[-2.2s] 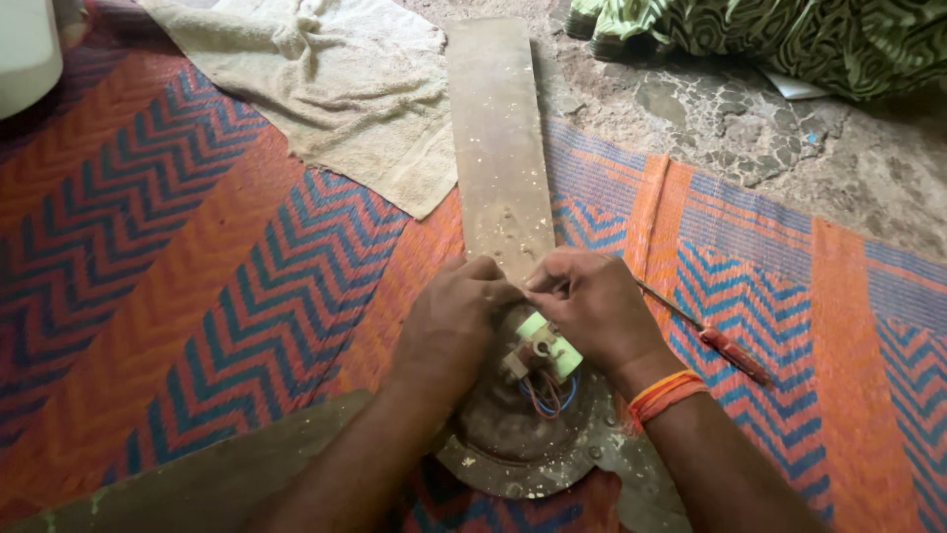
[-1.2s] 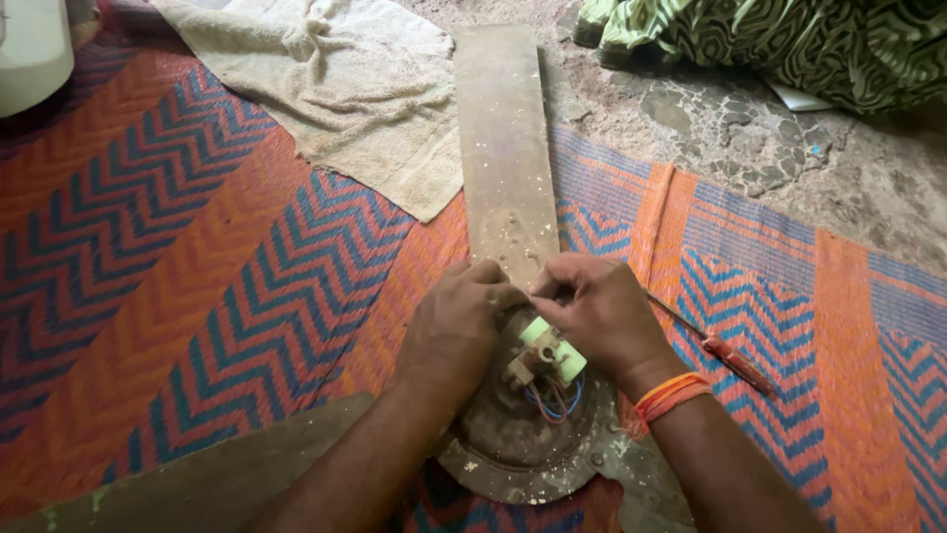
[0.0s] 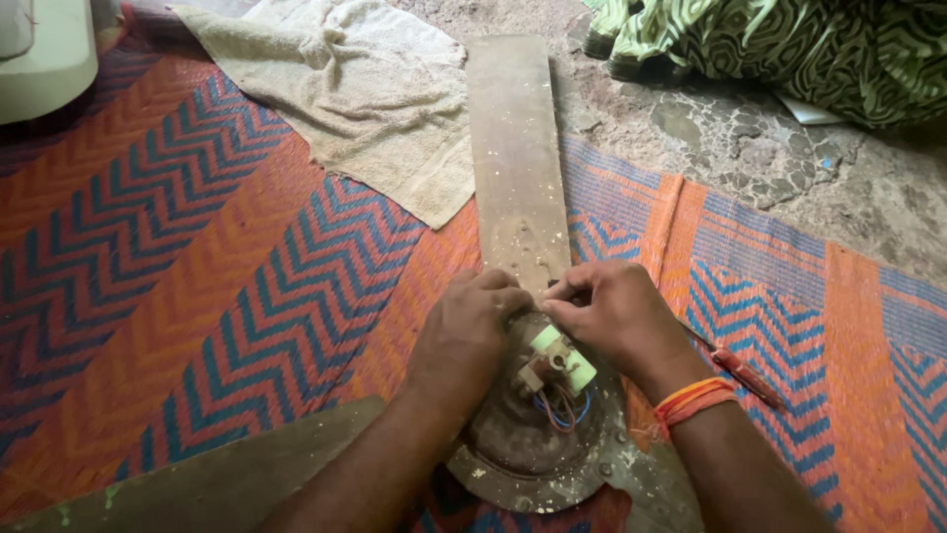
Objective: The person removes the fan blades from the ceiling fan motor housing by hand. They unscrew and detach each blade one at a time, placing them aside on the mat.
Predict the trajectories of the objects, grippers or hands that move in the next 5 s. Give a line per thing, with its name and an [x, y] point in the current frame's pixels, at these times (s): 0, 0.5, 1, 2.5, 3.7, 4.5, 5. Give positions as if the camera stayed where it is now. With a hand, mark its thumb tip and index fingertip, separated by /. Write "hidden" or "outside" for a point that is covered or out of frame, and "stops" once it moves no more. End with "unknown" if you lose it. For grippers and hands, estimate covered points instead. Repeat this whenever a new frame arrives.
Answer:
left hand: [529, 322]/[533, 307] [524, 318]/[533, 307] [535, 326]/[531, 312] [515, 322]/[527, 309] [516, 297]/[517, 289] [540, 301]/[519, 299] [541, 308]/[518, 304]

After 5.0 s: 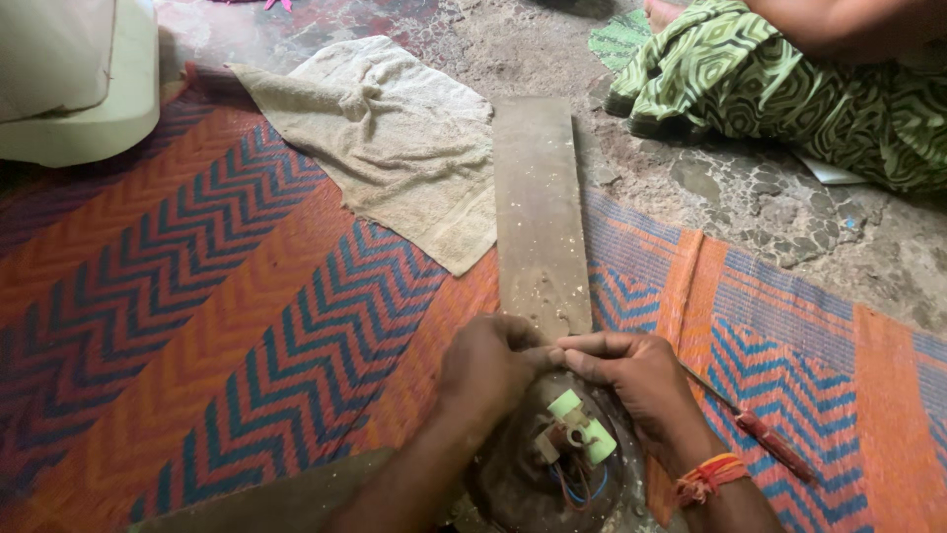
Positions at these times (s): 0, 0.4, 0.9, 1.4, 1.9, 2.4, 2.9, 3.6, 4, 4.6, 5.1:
left hand: [561, 356]/[537, 350] [562, 334]/[551, 335] [552, 339]/[549, 337] [550, 350]/[546, 341] [544, 354]/[543, 343] [546, 351]/[544, 344] [545, 350]/[536, 346] [539, 346]/[541, 340] [550, 349]/[533, 338] [539, 339]/[535, 334] [542, 349]/[536, 340]
right hand: [571, 358]/[559, 346] [585, 344]/[573, 335] [581, 346]/[577, 342] [580, 357]/[572, 350] [573, 357]/[573, 353] [576, 355]/[574, 345] [570, 356]/[566, 350] [560, 348]/[571, 352] [556, 348]/[567, 350] [551, 346]/[566, 352] [562, 350]/[568, 354]

